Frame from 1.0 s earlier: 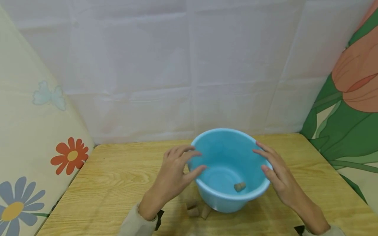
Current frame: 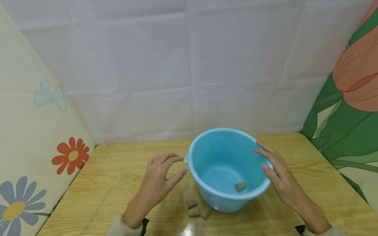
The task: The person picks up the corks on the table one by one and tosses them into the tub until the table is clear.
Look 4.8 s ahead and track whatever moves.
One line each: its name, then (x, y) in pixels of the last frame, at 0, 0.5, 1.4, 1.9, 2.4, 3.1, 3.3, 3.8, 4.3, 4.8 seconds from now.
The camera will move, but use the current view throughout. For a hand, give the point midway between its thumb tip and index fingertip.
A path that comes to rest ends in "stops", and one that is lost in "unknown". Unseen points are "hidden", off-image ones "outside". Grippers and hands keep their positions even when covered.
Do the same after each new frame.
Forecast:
tan cork: (192, 204) (192, 204) (192, 204) (192, 204) (192, 204) (193, 203) (192, 203) (190, 198) (184, 185) (179, 173)
left hand: (186, 167) (187, 176) (190, 188) (191, 194) (191, 200) (190, 207) (190, 208) (189, 202) (183, 190) (177, 178)

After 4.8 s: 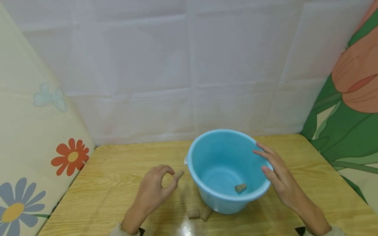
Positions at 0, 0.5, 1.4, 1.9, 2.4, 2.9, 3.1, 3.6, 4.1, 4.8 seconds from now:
tan cork: (178, 174) (174, 164) (187, 158) (198, 159) (205, 161) (208, 162) (208, 163) (233, 175) stops
left hand: (177, 179) (173, 167) (185, 162) (196, 163) (203, 166) (206, 167) (207, 168) (208, 168) (207, 166) (190, 163)

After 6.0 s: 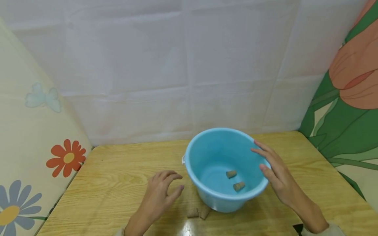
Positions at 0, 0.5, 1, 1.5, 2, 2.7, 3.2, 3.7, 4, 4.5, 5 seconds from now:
tan cork: (193, 212) (193, 212) (193, 212) (192, 214) (192, 213) (184, 191) (178, 178) (173, 170) (173, 165) (181, 159) (196, 159)
left hand: (183, 185) (186, 195) (189, 208) (191, 219) (190, 218) (180, 197) (176, 184) (170, 175) (170, 170) (179, 165) (193, 166)

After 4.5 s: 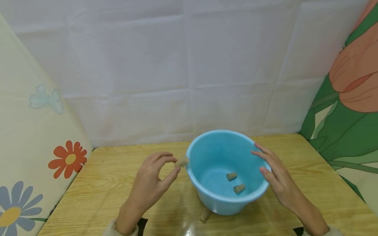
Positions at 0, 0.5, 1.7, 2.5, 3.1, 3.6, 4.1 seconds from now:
tan cork: (182, 162) (196, 162) (206, 164) (212, 181) stops
left hand: (179, 167) (194, 168) (203, 167) (204, 167) (195, 164) (186, 167) (180, 172)

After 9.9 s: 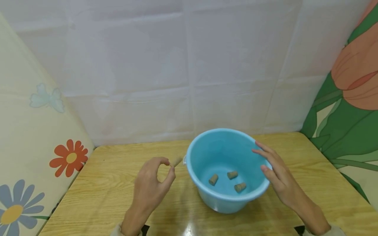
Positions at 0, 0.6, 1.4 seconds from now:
tan cork: (176, 162) (188, 158) (204, 158)
left hand: (172, 168) (184, 165) (199, 166)

